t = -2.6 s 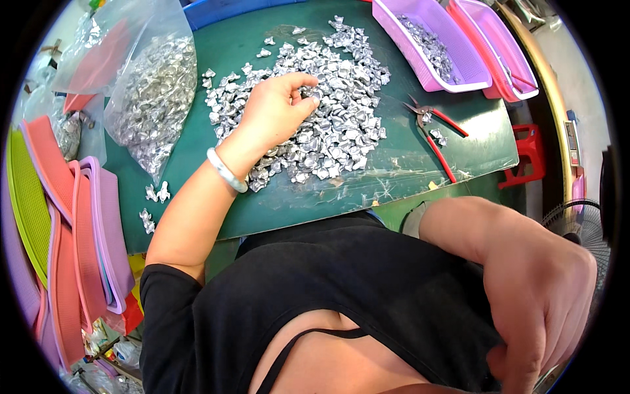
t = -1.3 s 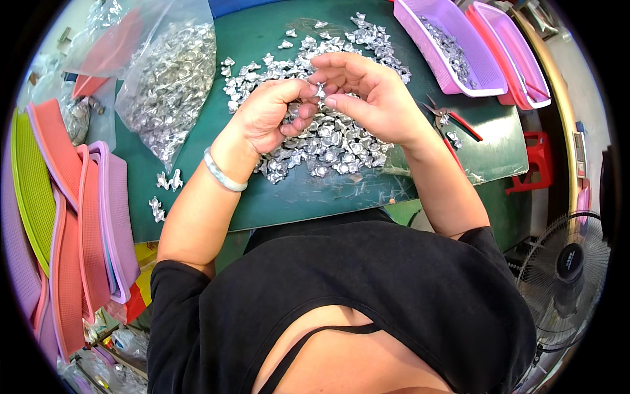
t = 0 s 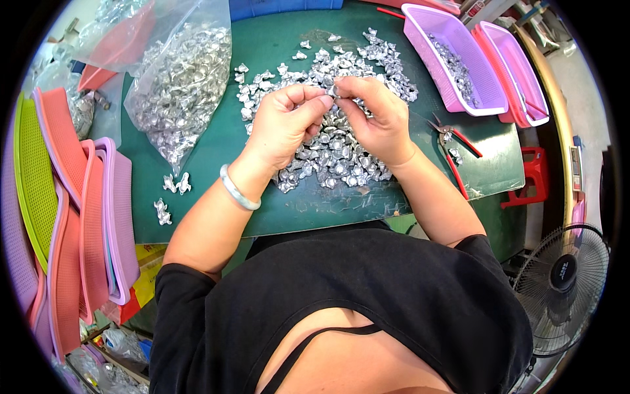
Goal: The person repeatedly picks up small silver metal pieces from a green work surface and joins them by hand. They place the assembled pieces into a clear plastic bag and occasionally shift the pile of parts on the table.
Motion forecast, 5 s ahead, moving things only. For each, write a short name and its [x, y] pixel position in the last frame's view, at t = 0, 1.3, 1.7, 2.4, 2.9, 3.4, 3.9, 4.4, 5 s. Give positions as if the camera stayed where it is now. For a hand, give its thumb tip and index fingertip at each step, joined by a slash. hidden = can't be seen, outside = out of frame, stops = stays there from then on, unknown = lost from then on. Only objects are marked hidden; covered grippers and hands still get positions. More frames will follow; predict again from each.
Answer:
handful of silver metal pieces: hidden [303, 112] [311, 116] [316, 106] [309, 117] [308, 117] [308, 119] [306, 116] [299, 113]
small silver metal piece: [333, 94] [335, 94] [346, 86] [346, 90] [343, 94] [341, 95] [340, 96] [457, 50] [476, 64]
left hand: [327, 99]/[328, 100] [333, 106]/[332, 103] [314, 97]/[331, 96] [321, 106]/[335, 88] [318, 97]/[328, 91] [316, 96]/[327, 91] [318, 98]/[327, 91] [310, 96]/[321, 94] [305, 94]/[314, 90]
right hand: [344, 99]/[340, 82] [346, 101]/[345, 64] [356, 91]/[353, 59] [359, 93]/[358, 57] [357, 97]/[355, 61] [352, 100]/[350, 64] [351, 100]/[348, 66] [458, 51]/[463, 32] [475, 68]/[487, 45]

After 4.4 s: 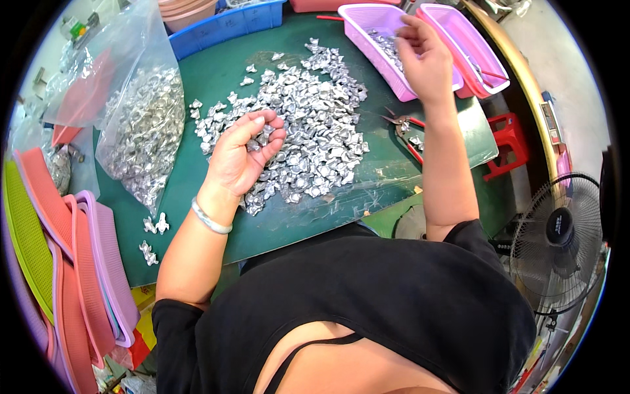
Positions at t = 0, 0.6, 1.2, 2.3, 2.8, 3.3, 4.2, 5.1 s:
handful of silver metal pieces: [260, 139] [254, 137] [247, 139] [236, 131] [227, 126] [233, 134] [248, 141] [246, 145]
small silver metal piece: [396, 39] [420, 49] hidden hidden hidden hidden hidden hidden
left hand: [260, 119]/[271, 114] [256, 118]/[264, 112] [248, 117]/[258, 113] [240, 106]/[250, 104] [222, 101]/[236, 99] [239, 108]/[246, 106] [256, 112]/[270, 120] [253, 112]/[265, 120]
right hand: [397, 41]/[399, 20] [420, 53]/[427, 27] [383, 121]/[353, 113] [323, 350]/[292, 348] [283, 115]/[268, 102] [275, 99]/[264, 82] [275, 110]/[261, 84] [274, 113]/[260, 84]

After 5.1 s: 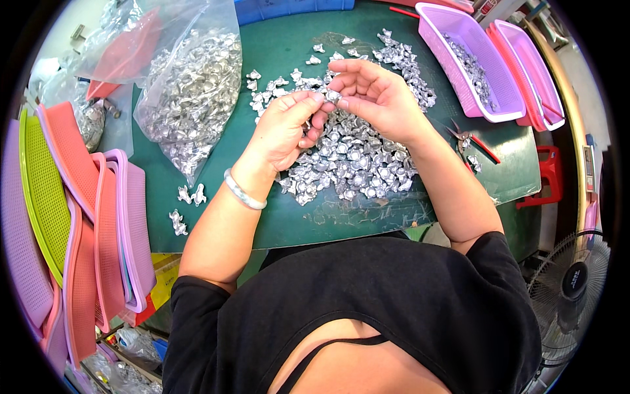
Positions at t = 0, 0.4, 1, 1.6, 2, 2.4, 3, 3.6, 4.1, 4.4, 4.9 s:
handful of silver metal pieces: [305, 130] [305, 127] [295, 117] [309, 124] [311, 127] [307, 124] [311, 123] hidden hidden hidden hidden
small silver metal piece: [333, 97] [331, 96] [301, 108] hidden hidden hidden hidden hidden hidden hidden hidden
left hand: [319, 96]/[330, 107] [318, 94]/[325, 107] [298, 92]/[311, 91] [319, 99]/[326, 101] [322, 100]/[326, 108] [318, 98]/[322, 106] [320, 95]/[323, 100] [318, 95]/[322, 94] [322, 97]/[322, 93] [321, 97]/[322, 97] [323, 97]/[327, 103]
right hand: [342, 102]/[330, 67] [343, 101]/[330, 69] [358, 109]/[335, 89] [353, 96]/[338, 68] [348, 100]/[334, 69] [353, 116]/[332, 96] [353, 115]/[331, 95] [345, 116]/[329, 90] [342, 104]/[332, 90] [342, 100]/[334, 96] [342, 99]/[336, 98]

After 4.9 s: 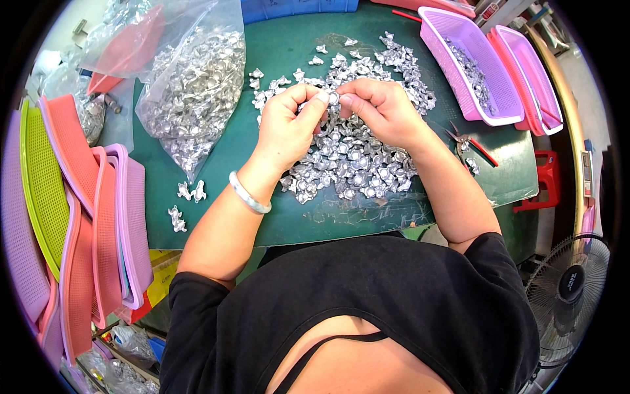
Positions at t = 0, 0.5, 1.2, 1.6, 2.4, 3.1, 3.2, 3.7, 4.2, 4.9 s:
handful of silver metal pieces: hidden hidden hidden hidden hidden [306, 114] [303, 114] [304, 116] [316, 130] [307, 121]
small silver metal piece: [334, 100] [329, 98] [326, 101] [326, 101] [331, 106] [318, 96] [312, 95] hidden hidden hidden
left hand: [326, 96]/[330, 103] [322, 94]/[327, 104] [320, 91]/[326, 97] [322, 90]/[330, 97] [330, 91]/[336, 98] [310, 87]/[324, 98] [303, 85]/[319, 94] [306, 93]/[316, 93] [327, 101]/[339, 117] [315, 94]/[320, 100]
right hand: [345, 99]/[339, 97] [341, 104]/[344, 100] [332, 114]/[333, 120] [331, 117]/[333, 119] [335, 114]/[335, 112] [356, 88]/[352, 79] [358, 98]/[349, 80] [355, 111]/[338, 96] [358, 97]/[346, 71] [360, 95]/[342, 69]

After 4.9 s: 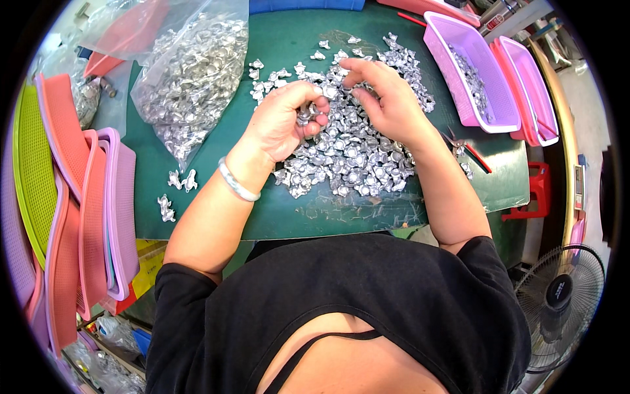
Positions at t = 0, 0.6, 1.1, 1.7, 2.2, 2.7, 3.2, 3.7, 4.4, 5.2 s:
handful of silver metal pieces: [306, 114] [303, 111] [323, 127] [313, 119] [314, 116] [308, 112] [302, 108] [302, 108] [305, 112] [308, 116]
small silver metal piece: hidden hidden [342, 100] [335, 94] [331, 90] [331, 91] hidden hidden hidden hidden
left hand: [317, 88]/[321, 95] [312, 86]/[319, 85] [335, 100]/[338, 107] [323, 92]/[333, 102] [320, 87]/[326, 96] [325, 85]/[329, 94] [301, 81]/[311, 84] [304, 75]/[309, 85] [333, 101]/[334, 106] [318, 84]/[325, 95]
right hand: [361, 92]/[346, 66] [355, 90]/[344, 68] [354, 87]/[351, 56] [359, 85]/[351, 53] [353, 91]/[348, 57] [358, 88]/[349, 57] [356, 105]/[337, 79] [343, 106]/[327, 87] [349, 99]/[339, 67] [342, 118]/[329, 92]

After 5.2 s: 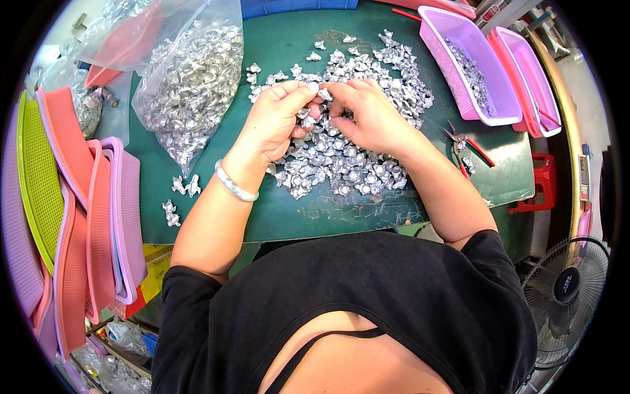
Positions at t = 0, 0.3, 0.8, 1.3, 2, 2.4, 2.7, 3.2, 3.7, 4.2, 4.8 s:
handful of silver metal pieces: [305, 117] [292, 103] [314, 125] [316, 125] [315, 124] [314, 122] [312, 122] [308, 119] [305, 116] stops
small silver metal piece: [324, 95] [300, 86] hidden hidden hidden hidden hidden hidden hidden hidden hidden
small silver metal piece: hidden hidden [335, 94] [333, 94] [331, 92] [328, 91] [327, 90] [326, 89] [326, 88] [315, 86] [320, 86]
left hand: [313, 85]/[321, 96] [286, 74]/[299, 83] [329, 96]/[331, 107] [329, 97]/[327, 97] [326, 95]/[326, 95] [324, 96]/[323, 95] [323, 95]/[320, 93] [323, 97]/[320, 95] [320, 93]/[316, 95] [308, 89]/[309, 88] [308, 88]/[314, 88]
right hand: [340, 118]/[325, 93] [343, 106]/[333, 71] [346, 95]/[338, 61] [344, 96]/[339, 61] [343, 96]/[336, 61] [343, 97]/[335, 64] [344, 95]/[335, 65] [343, 97]/[335, 76] [341, 97]/[333, 78] [344, 93]/[335, 73] [341, 100]/[328, 81]

